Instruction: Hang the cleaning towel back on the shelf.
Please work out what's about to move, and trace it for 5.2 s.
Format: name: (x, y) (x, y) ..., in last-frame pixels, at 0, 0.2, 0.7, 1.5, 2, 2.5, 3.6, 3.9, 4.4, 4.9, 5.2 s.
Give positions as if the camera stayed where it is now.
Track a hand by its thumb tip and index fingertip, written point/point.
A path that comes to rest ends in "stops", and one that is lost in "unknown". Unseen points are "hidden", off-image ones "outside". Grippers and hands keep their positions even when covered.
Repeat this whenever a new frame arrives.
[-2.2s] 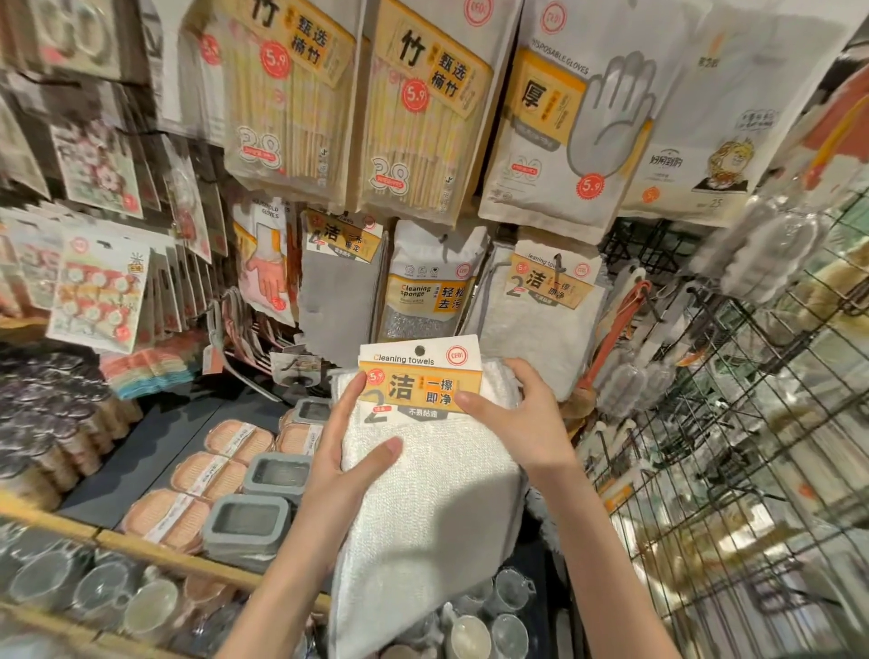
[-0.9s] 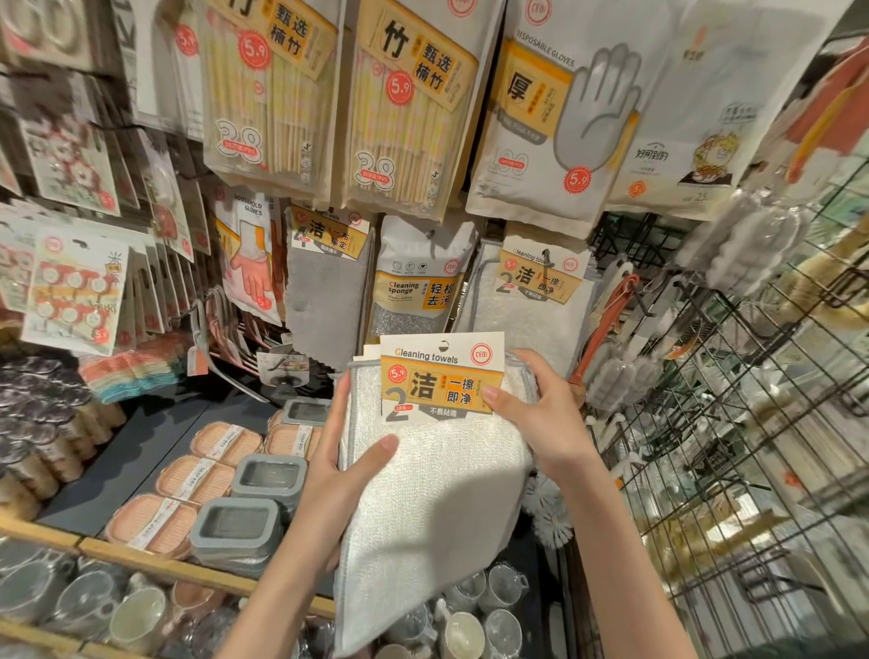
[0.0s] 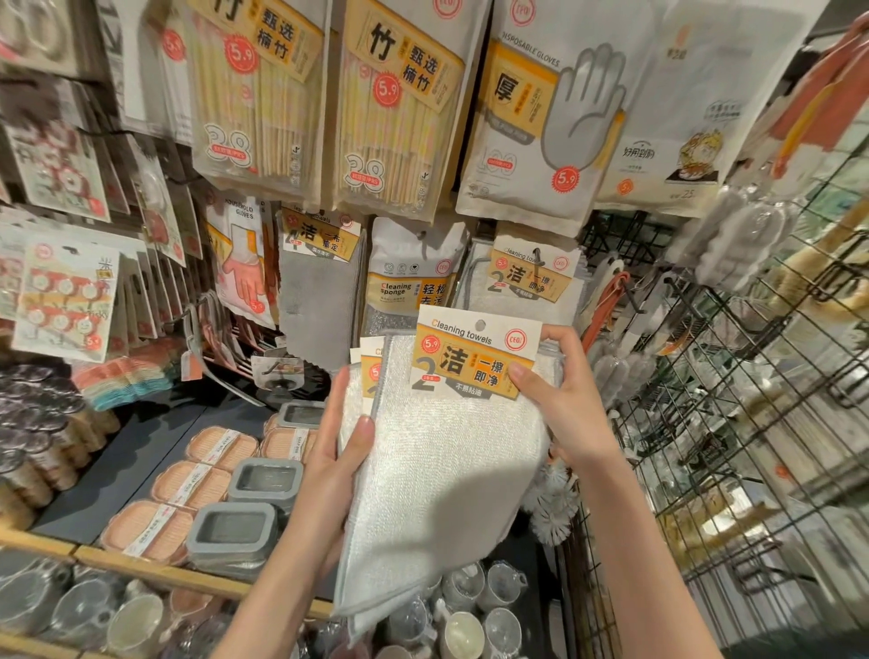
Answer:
white cleaning towel pack: (445, 462) (465, 447) (513, 366) (529, 349) (529, 312) (534, 313) (559, 286) (559, 286) (559, 286) (559, 286) hidden
white cleaning towel pack: (358, 401) (378, 409) (438, 470) (475, 448) (475, 437) (485, 442) (481, 447) (483, 436) (499, 412) (524, 366) (527, 351)
white cleaning towel pack: hidden hidden hidden hidden hidden hidden hidden (382, 401) (400, 456) (420, 477) (430, 464)
left hand: (372, 411)/(348, 359) (377, 415)/(354, 359) (385, 406)/(360, 357) (398, 406)/(371, 355) (394, 405)/(364, 354) (400, 409)/(372, 359) (414, 412)/(367, 360) (402, 412)/(371, 364) (413, 404)/(377, 363) (398, 414)/(373, 365) (399, 413)/(373, 364)
right hand: (509, 363)/(522, 335) (520, 352)/(535, 325) (563, 302)/(582, 280) (565, 295)/(568, 282) (544, 297)/(550, 264) (537, 311)/(557, 266) (478, 383)/(497, 361) (499, 367)/(522, 344) (518, 350)/(537, 318) (552, 308)/(576, 277) (556, 297)/(574, 273)

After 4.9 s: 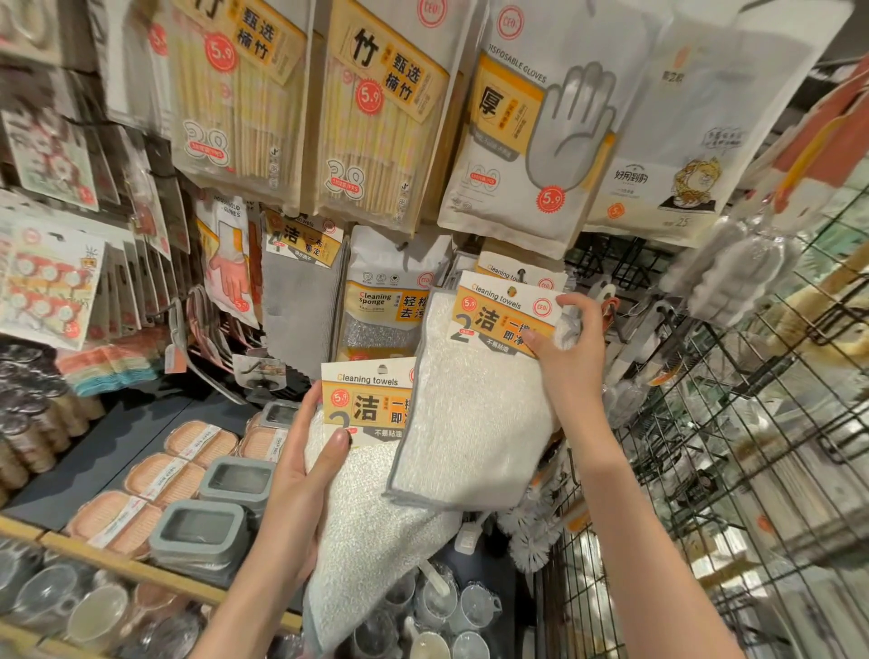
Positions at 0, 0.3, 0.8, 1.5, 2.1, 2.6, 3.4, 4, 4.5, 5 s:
white cleaning towel pack: (482, 394) (491, 378) (497, 369) (497, 335) (513, 347) (513, 347) (513, 347) (513, 347) (513, 347) hidden
white cleaning towel pack: (364, 503) (377, 489) (380, 483) (388, 494) (397, 519) (408, 550) (440, 547) (447, 515) (485, 447) (500, 388)
white cleaning towel pack: hidden hidden hidden hidden hidden hidden hidden hidden (377, 549) (396, 522)
left hand: (349, 433)/(328, 380) (350, 433)/(328, 379) (348, 430)/(329, 376) (348, 435)/(330, 385) (370, 455)/(333, 399) (377, 485)/(351, 424) (377, 485)/(356, 426) (363, 480)/(362, 436) (367, 474)/(354, 423) (361, 453)/(348, 411)
right hand: (527, 333)/(554, 301) (534, 320)/(554, 297) (532, 319)/(534, 298) (512, 327)/(531, 293) (427, 409)/(434, 376) (436, 456)/(465, 431) (482, 440)/(507, 421) (494, 417)/(512, 366) (540, 367)/(569, 334) (544, 324)/(560, 304)

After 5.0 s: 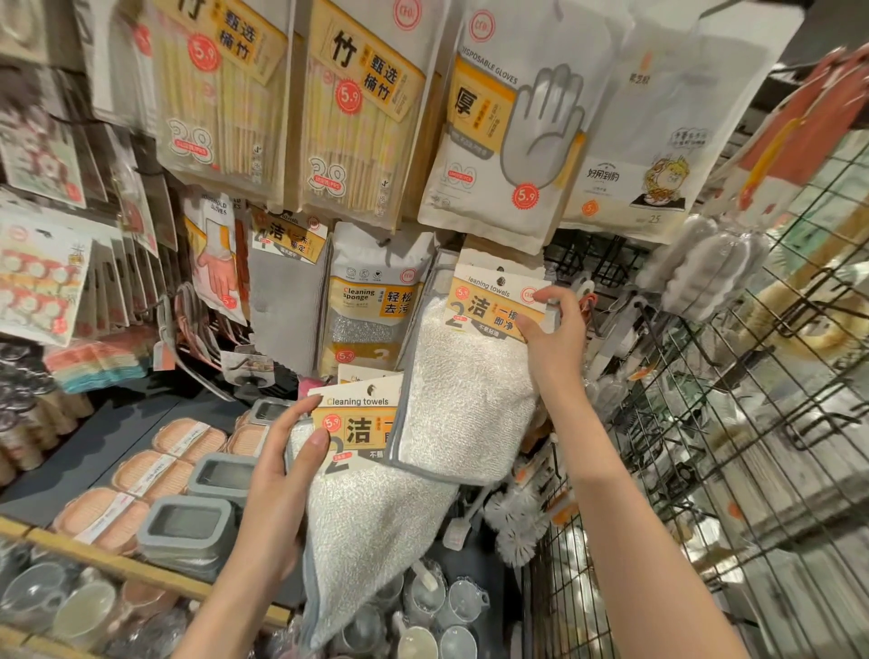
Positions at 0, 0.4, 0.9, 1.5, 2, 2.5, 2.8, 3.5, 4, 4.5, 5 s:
white cleaning towel pack: (475, 378) (476, 353) (481, 331) (479, 330) (479, 330) (479, 330) (479, 330) (479, 330) (479, 330) (479, 330) hidden
white cleaning towel pack: (369, 503) (372, 487) (385, 493) (393, 510) (390, 519) (391, 520) (395, 510) (408, 491) (434, 458) (464, 404) (477, 371)
white cleaning towel pack: hidden hidden hidden hidden hidden hidden hidden hidden (342, 482) (361, 486) (368, 474)
left hand: (334, 435)/(326, 398) (330, 440)/(321, 392) (335, 449)/(328, 397) (347, 450)/(336, 407) (340, 448)/(325, 406) (356, 455)/(336, 409) (351, 443)/(336, 402) (339, 443)/(337, 399) (330, 430)/(333, 388) (331, 422)/(332, 380) (326, 418)/(328, 378)
right hand: (521, 317)/(534, 297) (508, 316)/(510, 290) (497, 332)/(513, 292) (428, 418)/(436, 375) (411, 448)/(432, 387) (424, 447)/(446, 417) (439, 431)/(466, 419) (456, 406)/(475, 388) (482, 380)/(503, 354) (511, 330)/(543, 303) (523, 308)/(540, 297)

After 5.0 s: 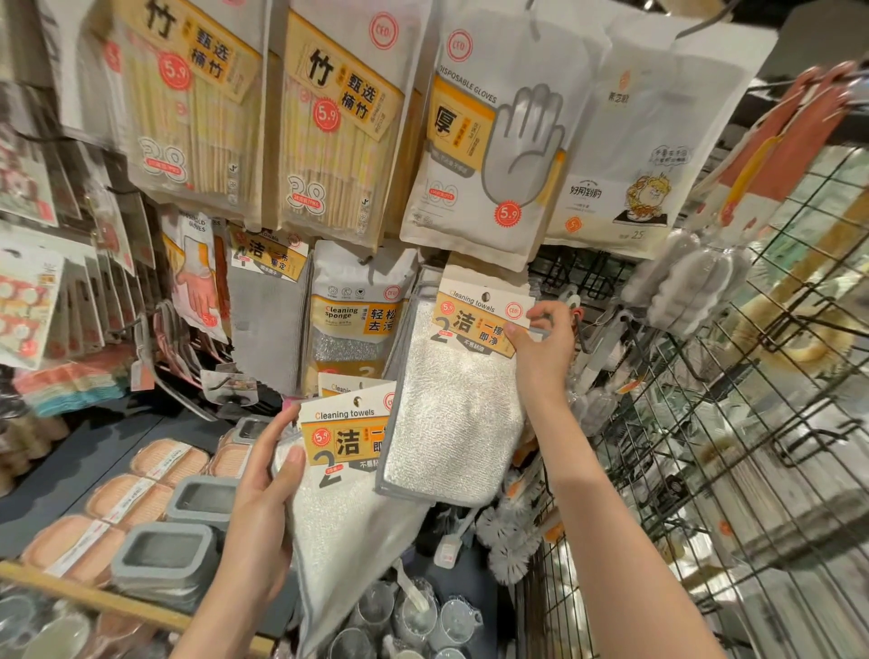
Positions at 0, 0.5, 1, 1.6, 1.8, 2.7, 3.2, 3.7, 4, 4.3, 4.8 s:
white cleaning towel pack: (462, 391) (464, 375) (461, 362) (452, 383) stops
white cleaning towel pack: (348, 505) (354, 503) (354, 528) (358, 567) (356, 580) (358, 609) (359, 613) (377, 604) (381, 600) (389, 588) (398, 536)
left hand: (304, 447)/(305, 405) (301, 450)/(302, 406) (293, 470)/(294, 427) (287, 491)/(285, 448) (289, 507)/(286, 451) (304, 539)/(306, 496) (298, 519)/(298, 491) (329, 554)/(311, 468) (339, 544)/(322, 481) (342, 527)/(323, 477) (329, 478)/(325, 453)
right hand: (508, 326)/(525, 315) (496, 328)/(494, 305) (471, 357)/(485, 325) (387, 480)/(408, 424) (394, 487)/(419, 439) (407, 503)/(428, 469) (403, 500)/(422, 477) (431, 483)/(448, 469) (437, 480)/(444, 466) (446, 468)/(459, 456) (455, 428)/(467, 413)

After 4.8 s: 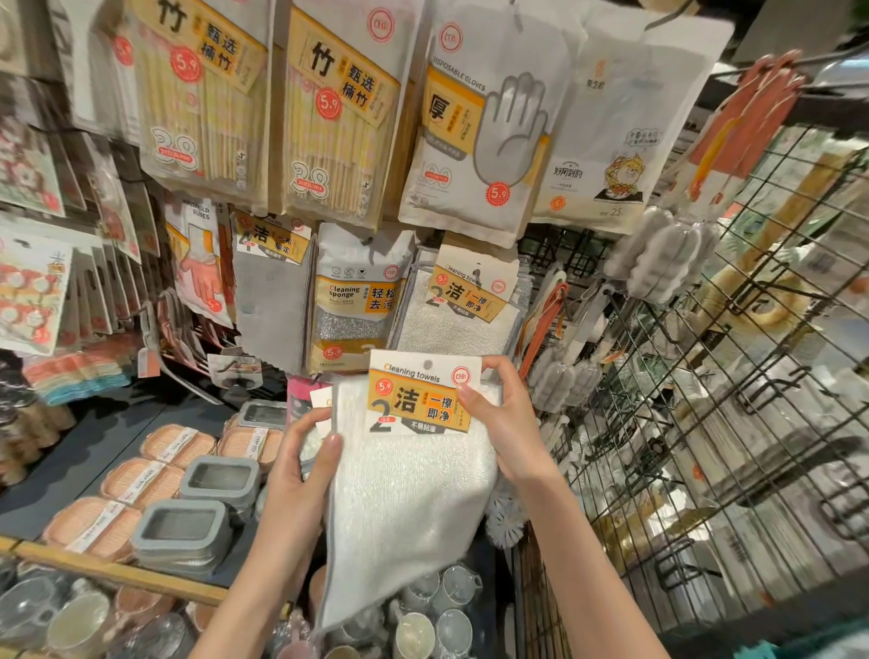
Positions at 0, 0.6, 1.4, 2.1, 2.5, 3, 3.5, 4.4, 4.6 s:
white cleaning towel pack: (410, 476) (450, 392) (462, 351) (459, 331) (461, 318) stops
white cleaning towel pack: hidden (356, 468) (372, 451) (384, 472) (388, 488) (396, 498) (402, 492) (408, 456) (425, 438)
white cleaning towel pack: hidden (341, 368) (350, 360) (354, 372) (356, 382) (367, 390) (372, 388) (335, 429) (338, 437)
left hand: (348, 427)/(342, 408) (330, 404)/(332, 384) (328, 397)/(331, 376) (327, 415)/(329, 393) (329, 424)/(328, 401) (346, 429)/(332, 400) (363, 445)/(346, 408) (347, 422)/(325, 395) (333, 420)/(320, 389)
right hand: (456, 386)/(466, 372) (501, 317)/(515, 305) (498, 297)/(510, 286) (478, 325)/(493, 293) (432, 373)/(429, 361) (407, 429)/(423, 376) (421, 423)/(425, 382) (438, 402)/(455, 386) (459, 372)/(472, 358)

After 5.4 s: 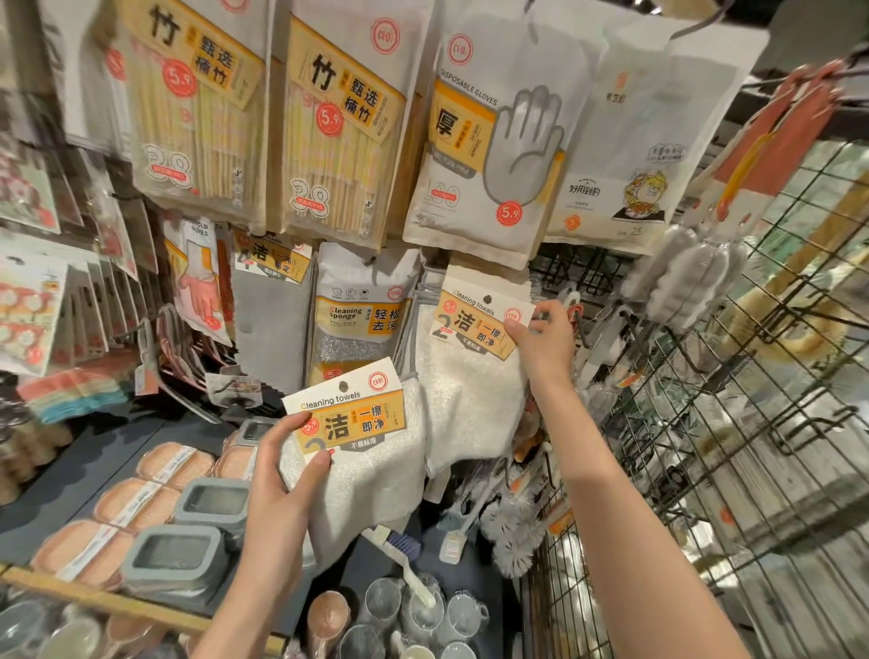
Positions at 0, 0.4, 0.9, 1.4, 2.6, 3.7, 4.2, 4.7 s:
white cleaning towel pack: (472, 367) (470, 359) (467, 363) (468, 345) hidden hidden hidden hidden
white cleaning towel pack: (356, 459) (362, 458) (374, 466) (403, 471) (469, 380) (469, 375) (472, 360) (467, 355)
left hand: (327, 450)/(312, 411) (333, 444)/(312, 412) (340, 457)/(328, 418) (371, 456)/(362, 416) (450, 346)/(451, 305) (447, 334)/(452, 292) (448, 328)/(455, 283) (446, 340)/(444, 293)
right hand: (507, 320)/(526, 310) (503, 325)/(498, 311) (487, 330)/(505, 310) (426, 437)/(441, 374) (501, 343)/(508, 313) (504, 335)/(508, 306) (495, 334)/(506, 295) (490, 342)/(510, 294)

